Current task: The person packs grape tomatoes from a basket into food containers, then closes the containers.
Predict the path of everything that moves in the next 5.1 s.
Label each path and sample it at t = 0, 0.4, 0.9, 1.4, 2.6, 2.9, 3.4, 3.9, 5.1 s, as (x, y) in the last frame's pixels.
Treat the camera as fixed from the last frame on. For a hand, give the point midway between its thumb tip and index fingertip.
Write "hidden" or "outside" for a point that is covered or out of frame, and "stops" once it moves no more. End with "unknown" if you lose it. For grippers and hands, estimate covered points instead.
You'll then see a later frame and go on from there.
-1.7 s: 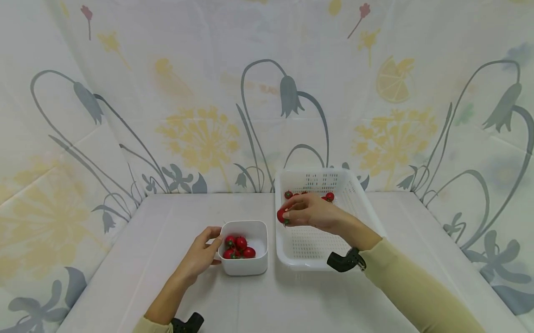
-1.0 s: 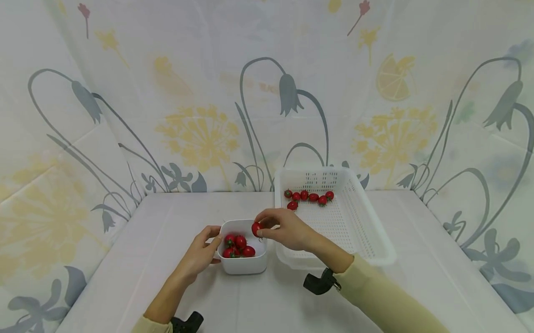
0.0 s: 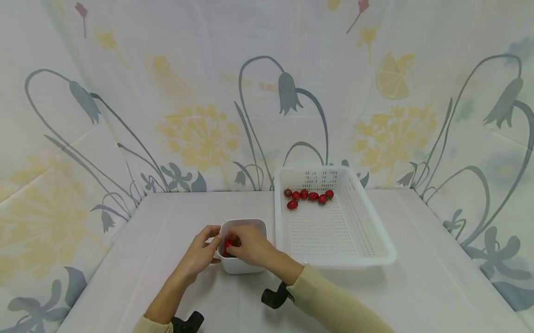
red grape tomato: (229, 243) (228, 247) (227, 254) stops
right hand: (230, 245) (230, 246) (231, 245) (241, 239) (288, 206) (296, 196) (302, 198) (297, 203) (294, 197)

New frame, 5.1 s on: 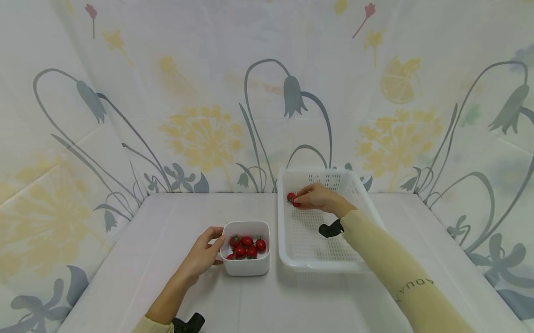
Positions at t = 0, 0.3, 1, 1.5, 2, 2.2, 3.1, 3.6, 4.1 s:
red grape tomato: (297, 203) (300, 200) (308, 199) (302, 201) (294, 209) (289, 213) (258, 227) (239, 238) (232, 243)
right hand: (297, 199) (303, 197) (310, 196) (304, 198) (295, 206) (291, 210) (258, 225) (240, 235) (234, 244)

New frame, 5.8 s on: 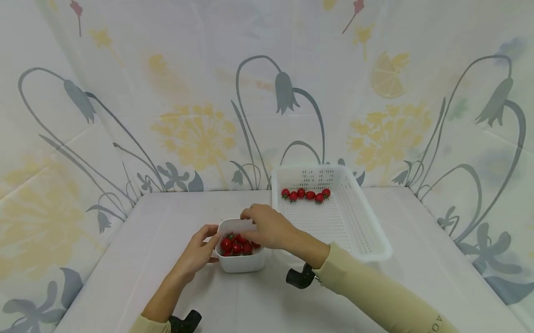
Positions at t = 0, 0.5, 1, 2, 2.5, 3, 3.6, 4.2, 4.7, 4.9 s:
right hand: (244, 227) (279, 203) (307, 188) (320, 192) (319, 195) (318, 200) (317, 198) (316, 194) (311, 192) (309, 190)

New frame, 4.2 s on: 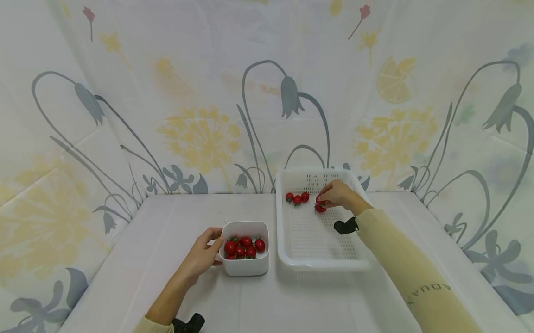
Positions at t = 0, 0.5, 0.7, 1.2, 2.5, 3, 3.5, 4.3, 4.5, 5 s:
red grape tomato: (320, 200) (317, 199) (315, 198) (305, 192) (273, 206) (256, 222) (246, 230) (238, 237) stops
right hand: (320, 197) (316, 196) (314, 194) (305, 190) (273, 205) (256, 220) (246, 229) (239, 236) stops

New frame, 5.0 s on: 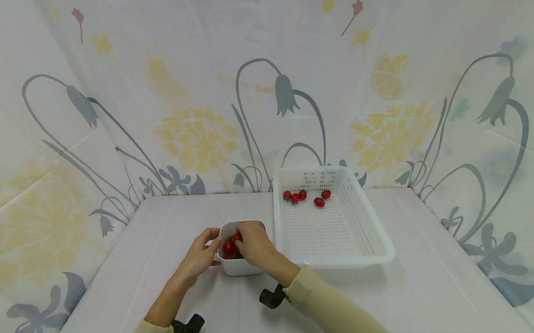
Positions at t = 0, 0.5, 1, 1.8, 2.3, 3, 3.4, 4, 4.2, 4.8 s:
right hand: (237, 239) (240, 242) (238, 240) (244, 240) (274, 219) (310, 190) (323, 186) (323, 195) (322, 196) (319, 201)

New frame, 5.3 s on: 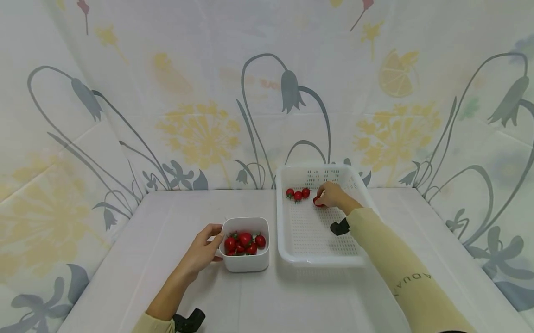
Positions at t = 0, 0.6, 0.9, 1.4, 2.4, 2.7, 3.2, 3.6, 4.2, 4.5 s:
red grape tomato: (318, 201) (314, 197) (313, 195) (313, 191) (298, 197) (292, 201) (279, 209) (269, 216) (251, 230) (243, 238)
right hand: (318, 201) (313, 194) (313, 192) (315, 188) (299, 196) (295, 200) (282, 208) (272, 216) (252, 229) (242, 237)

